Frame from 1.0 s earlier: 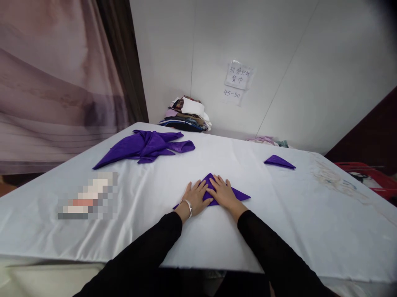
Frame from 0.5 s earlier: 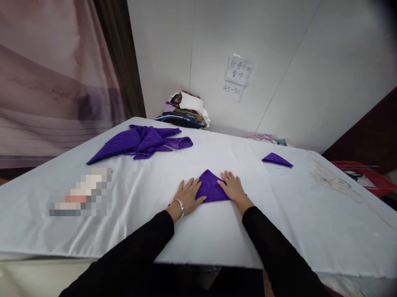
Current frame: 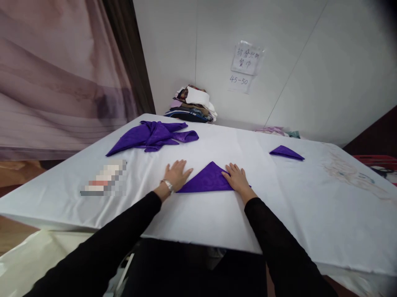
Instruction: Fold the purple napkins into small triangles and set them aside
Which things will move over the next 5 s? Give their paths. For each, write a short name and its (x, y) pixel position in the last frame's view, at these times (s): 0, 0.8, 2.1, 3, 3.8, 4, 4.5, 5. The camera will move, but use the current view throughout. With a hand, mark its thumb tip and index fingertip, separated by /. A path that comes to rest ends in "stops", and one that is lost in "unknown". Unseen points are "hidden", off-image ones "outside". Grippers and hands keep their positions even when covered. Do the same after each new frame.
purple napkin: (211, 180) (212, 179) (215, 181) (219, 178) stops
left hand: (192, 170)/(187, 163) (184, 183)/(182, 173) (206, 178)/(205, 173) (211, 183)/(216, 171) (215, 179)/(212, 168) stops
right hand: (223, 173)/(225, 166) (223, 173)/(226, 167) (228, 174)/(228, 172) (201, 176)/(200, 166) (235, 175)/(238, 168) (251, 174)/(253, 170) (212, 188)/(215, 174) (237, 186)/(239, 175)

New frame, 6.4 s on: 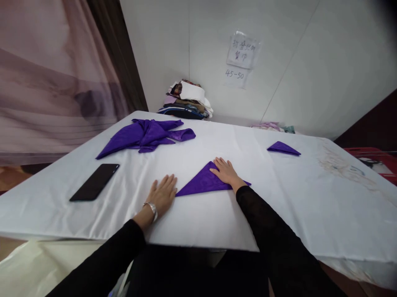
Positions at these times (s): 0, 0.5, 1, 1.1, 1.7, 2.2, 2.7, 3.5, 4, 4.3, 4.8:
purple napkin: (210, 181) (212, 180) (211, 181) (211, 180) (218, 182) (221, 178) (222, 179) (215, 179) (215, 179) (215, 179) (206, 179)
left hand: (175, 189)/(178, 179) (177, 195)/(176, 193) (172, 196)/(176, 196) (175, 192)/(179, 190) (220, 176)/(214, 165) (220, 175)/(214, 164) unknown
right hand: (210, 169)/(213, 160) (212, 169)/(214, 161) (212, 170)/(213, 162) (212, 170)/(213, 162) (215, 168)/(213, 162) (248, 166)/(245, 164) (249, 183)/(247, 182) (213, 180)/(213, 169) (224, 186)/(225, 174) (223, 188)/(224, 174) (225, 183)/(224, 172)

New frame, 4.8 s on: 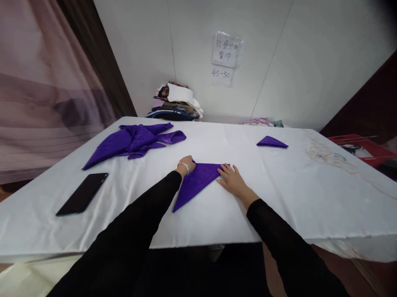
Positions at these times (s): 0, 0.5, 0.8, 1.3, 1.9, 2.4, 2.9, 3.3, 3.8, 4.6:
purple napkin: (198, 179) (199, 189) (199, 187) (204, 183) (207, 178) (207, 178) (207, 176) (207, 177) stops
left hand: (194, 166)/(193, 163) (188, 175)/(189, 171) (187, 176)/(188, 171) (189, 182)/(195, 180) (195, 176)/(195, 175) (193, 175)/(194, 172) (192, 175)/(194, 173) (194, 177)/(195, 175) (195, 183)/(192, 183) (195, 184)/(192, 183)
right hand: (217, 181)/(216, 170) (201, 219)/(194, 204) (195, 219)/(188, 212) (206, 193)/(205, 190) (215, 167)/(219, 159) (218, 165)/(219, 158) (218, 163)/(217, 157) (220, 163)/(221, 156) (222, 167)/(219, 164) (216, 168)/(214, 164)

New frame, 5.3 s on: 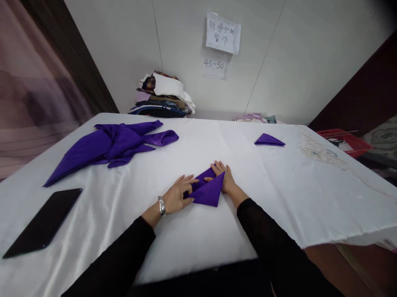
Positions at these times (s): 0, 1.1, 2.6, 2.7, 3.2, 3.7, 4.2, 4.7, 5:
left hand: (192, 199)/(189, 198) (194, 197)/(192, 197) (200, 184)/(199, 189) (199, 185)/(199, 188) (185, 191)/(185, 196) (180, 194)/(184, 187) (220, 195)/(214, 177) stops
right hand: (207, 177)/(211, 165) (218, 177)/(218, 168) (213, 164)/(212, 158) (213, 164)/(212, 158) (212, 165)/(211, 163) (212, 165)/(211, 165) (211, 164)/(211, 164) (206, 162)/(207, 157) (198, 174)/(199, 165)

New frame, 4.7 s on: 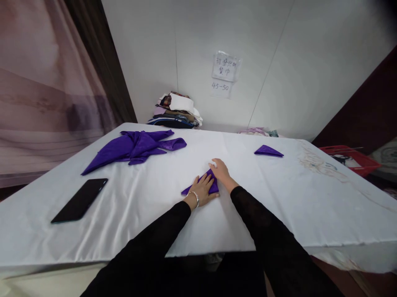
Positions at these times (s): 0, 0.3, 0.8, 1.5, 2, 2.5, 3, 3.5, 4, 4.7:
left hand: (220, 194)/(215, 179) (220, 194)/(216, 177) (185, 198)/(186, 189) (186, 189)/(188, 184) (213, 194)/(204, 178) (206, 192)/(209, 182) (200, 181)/(204, 180) (201, 184)/(200, 184) (208, 192)/(209, 181) (205, 195)/(210, 182)
right hand: (209, 165)/(210, 161) (201, 174)/(203, 168) (202, 175)/(204, 168) (202, 176)/(203, 169) (206, 172)/(206, 166) (208, 169)/(208, 163) (213, 175)/(210, 171) (219, 190)/(218, 186) (222, 191)/(219, 190) (196, 194)/(200, 177)

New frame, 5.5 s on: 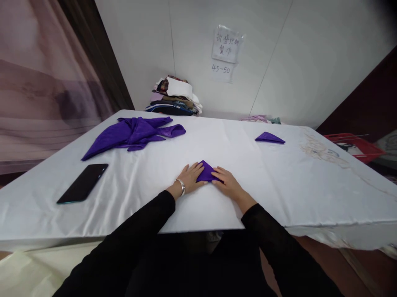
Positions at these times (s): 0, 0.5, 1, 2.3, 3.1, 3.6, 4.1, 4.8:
left hand: (207, 182)/(205, 167) (181, 180)/(187, 174) (200, 182)/(202, 173) (211, 180)/(212, 168) (176, 183)/(176, 175) (179, 176)/(181, 176) (174, 178)/(178, 175) (173, 176)/(178, 175)
right hand: (214, 180)/(211, 172) (214, 183)/(211, 173) (214, 184)/(211, 173) (207, 185)/(207, 171) (204, 184)/(203, 172) stops

